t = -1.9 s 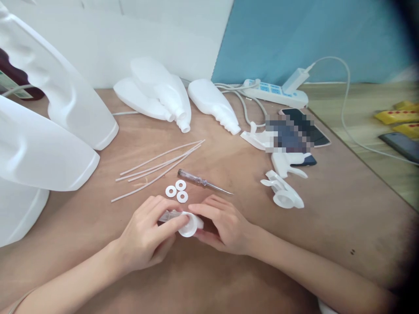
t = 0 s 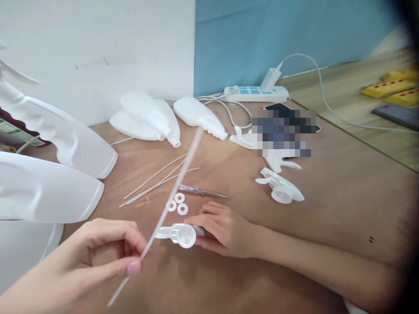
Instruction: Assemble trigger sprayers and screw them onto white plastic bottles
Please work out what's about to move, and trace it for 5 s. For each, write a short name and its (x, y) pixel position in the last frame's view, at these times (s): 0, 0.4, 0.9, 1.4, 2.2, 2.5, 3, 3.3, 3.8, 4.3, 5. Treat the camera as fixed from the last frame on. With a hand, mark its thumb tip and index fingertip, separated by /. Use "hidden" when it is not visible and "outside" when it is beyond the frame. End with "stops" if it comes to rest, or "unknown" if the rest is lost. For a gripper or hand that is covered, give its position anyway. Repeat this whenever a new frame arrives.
thin translucent dip tube: (128, 196) (98, 204) (117, 224) (100, 243) (100, 229) (100, 230) (100, 248) (101, 251) (118, 266) (129, 271) (155, 292)

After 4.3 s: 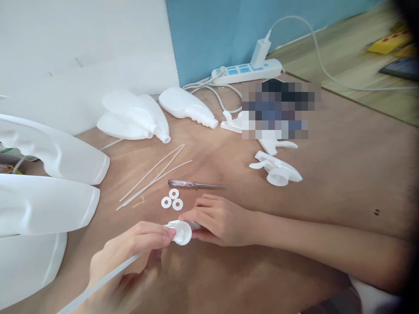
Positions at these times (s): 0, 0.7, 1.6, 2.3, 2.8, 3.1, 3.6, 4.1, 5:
white trigger sprayer head: (181, 231) (178, 230) (183, 230) (184, 229) (190, 222) (198, 219) (193, 220) (194, 224) (180, 257)
thin translucent dip tube: (111, 276) (140, 293) (149, 282) (103, 231) (86, 242) (95, 278) (109, 284) (117, 284) (159, 186)
left hand: (153, 247)/(172, 245) (161, 253)/(174, 247) (166, 246)/(183, 248) (166, 236)/(177, 235) (159, 232)/(167, 231) (170, 234)/(177, 234) (173, 234)/(175, 243) (174, 237)/(171, 254) (160, 217)/(174, 221)
right hand: (189, 235)/(183, 221) (190, 234)/(183, 220) (192, 235)/(183, 220) (193, 241)/(186, 223) (196, 220)/(186, 213) (193, 201)/(182, 217) (186, 219)/(180, 222) (186, 226)/(184, 223) (185, 265)/(177, 227)

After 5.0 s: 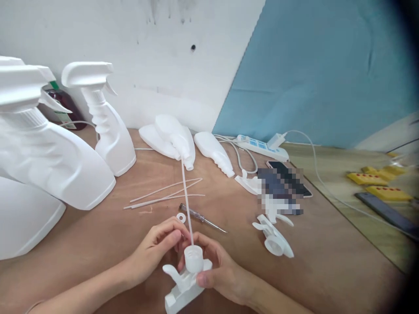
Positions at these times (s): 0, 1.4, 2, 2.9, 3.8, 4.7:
white trigger sprayer head: (189, 279) (160, 219) (162, 217) (156, 215) stops
thin translucent dip tube: (187, 205) (197, 163) (198, 164) hidden hidden hidden
white plastic bottle: (174, 134) (179, 132) (273, 81) (261, 230) (239, 193) (245, 196)
left hand: (182, 233)/(189, 242) (163, 215)/(175, 216) (165, 214)/(175, 215) (171, 217)/(171, 215) (176, 224)/(172, 214) (171, 215)/(170, 214)
right hand: (198, 287)/(188, 250) (187, 128)/(185, 131) (267, 99)/(248, 108) (192, 236)/(196, 212) (196, 223)/(195, 206) (195, 224)/(190, 216)

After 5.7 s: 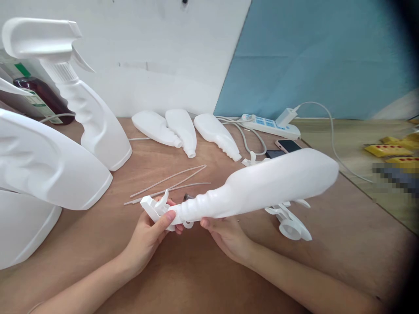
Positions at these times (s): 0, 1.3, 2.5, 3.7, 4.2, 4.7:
white trigger sprayer head: (158, 210) (156, 210) (158, 221) (161, 224) (161, 226) (162, 229)
white plastic bottle: (262, 184) (265, 187) (240, 175) hidden (274, 219) (260, 208)
left hand: (174, 210)/(175, 208) (181, 217)/(175, 209) (177, 213)/(182, 224) (180, 222)/(178, 228) (180, 221)/(179, 229) (181, 229)/(180, 237)
right hand: (200, 221)/(198, 203) (201, 221)/(201, 199) (204, 215)/(196, 211) unknown

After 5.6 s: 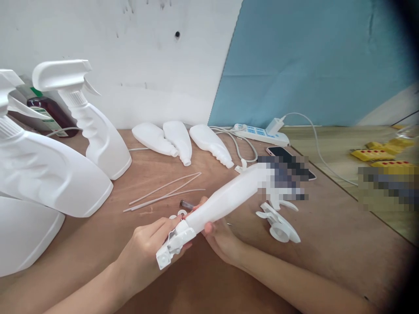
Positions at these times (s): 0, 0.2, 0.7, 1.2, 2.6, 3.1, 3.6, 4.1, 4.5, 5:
white trigger sprayer head: (174, 244) (169, 239) (176, 215) hidden (97, 83) stops
white plastic bottle: (229, 197) (226, 194) (230, 197) hidden (120, 143) stops
white trigger sprayer head: (244, 167) (244, 167) (244, 167) (244, 167) (244, 167) (244, 167) (244, 167) (242, 168) (179, 215) (170, 245)
white ring washer: (173, 218) (173, 218) (173, 218) (173, 218) (173, 218) (173, 218) (173, 218) (173, 221) (170, 230) (173, 254)
left hand: (182, 242)/(189, 221) (180, 239)/(185, 223) (195, 234)/(184, 243) outside/(213, 306) (209, 309)/(210, 293) unknown
right hand: (208, 227)/(199, 212) (200, 232)/(194, 218) (194, 212)/(184, 206) unknown

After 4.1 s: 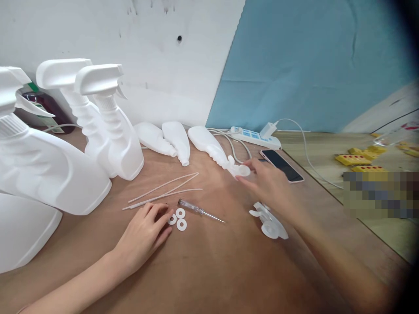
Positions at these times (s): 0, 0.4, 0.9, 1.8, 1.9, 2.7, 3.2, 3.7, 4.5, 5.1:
white trigger sprayer head: (238, 169) (179, 213) (170, 244) (170, 234) (170, 235) (169, 234) (169, 233) (168, 234) (170, 233) (170, 236)
white ring washer: (172, 219) (169, 227) (172, 249) (170, 235) (170, 235) (171, 236) (171, 234) (171, 235) (171, 234) hidden
left hand: (168, 224)/(176, 212) (166, 227)/(170, 228) (168, 238)/(171, 242) (169, 237)/(171, 231) (169, 237)/(172, 232) (169, 236)/(173, 235) (170, 236)/(172, 235) (170, 235)/(171, 235) (168, 236)/(172, 228) (169, 238)/(173, 234)
right hand: (239, 177)/(240, 171) (190, 225)/(184, 211) (173, 249)/(166, 237) (175, 243)/(168, 233) (175, 243)/(169, 233) (176, 242)/(168, 236) (177, 239)/(169, 233) (177, 239)/(169, 236) (174, 240)/(174, 225) (194, 203)/(186, 195)

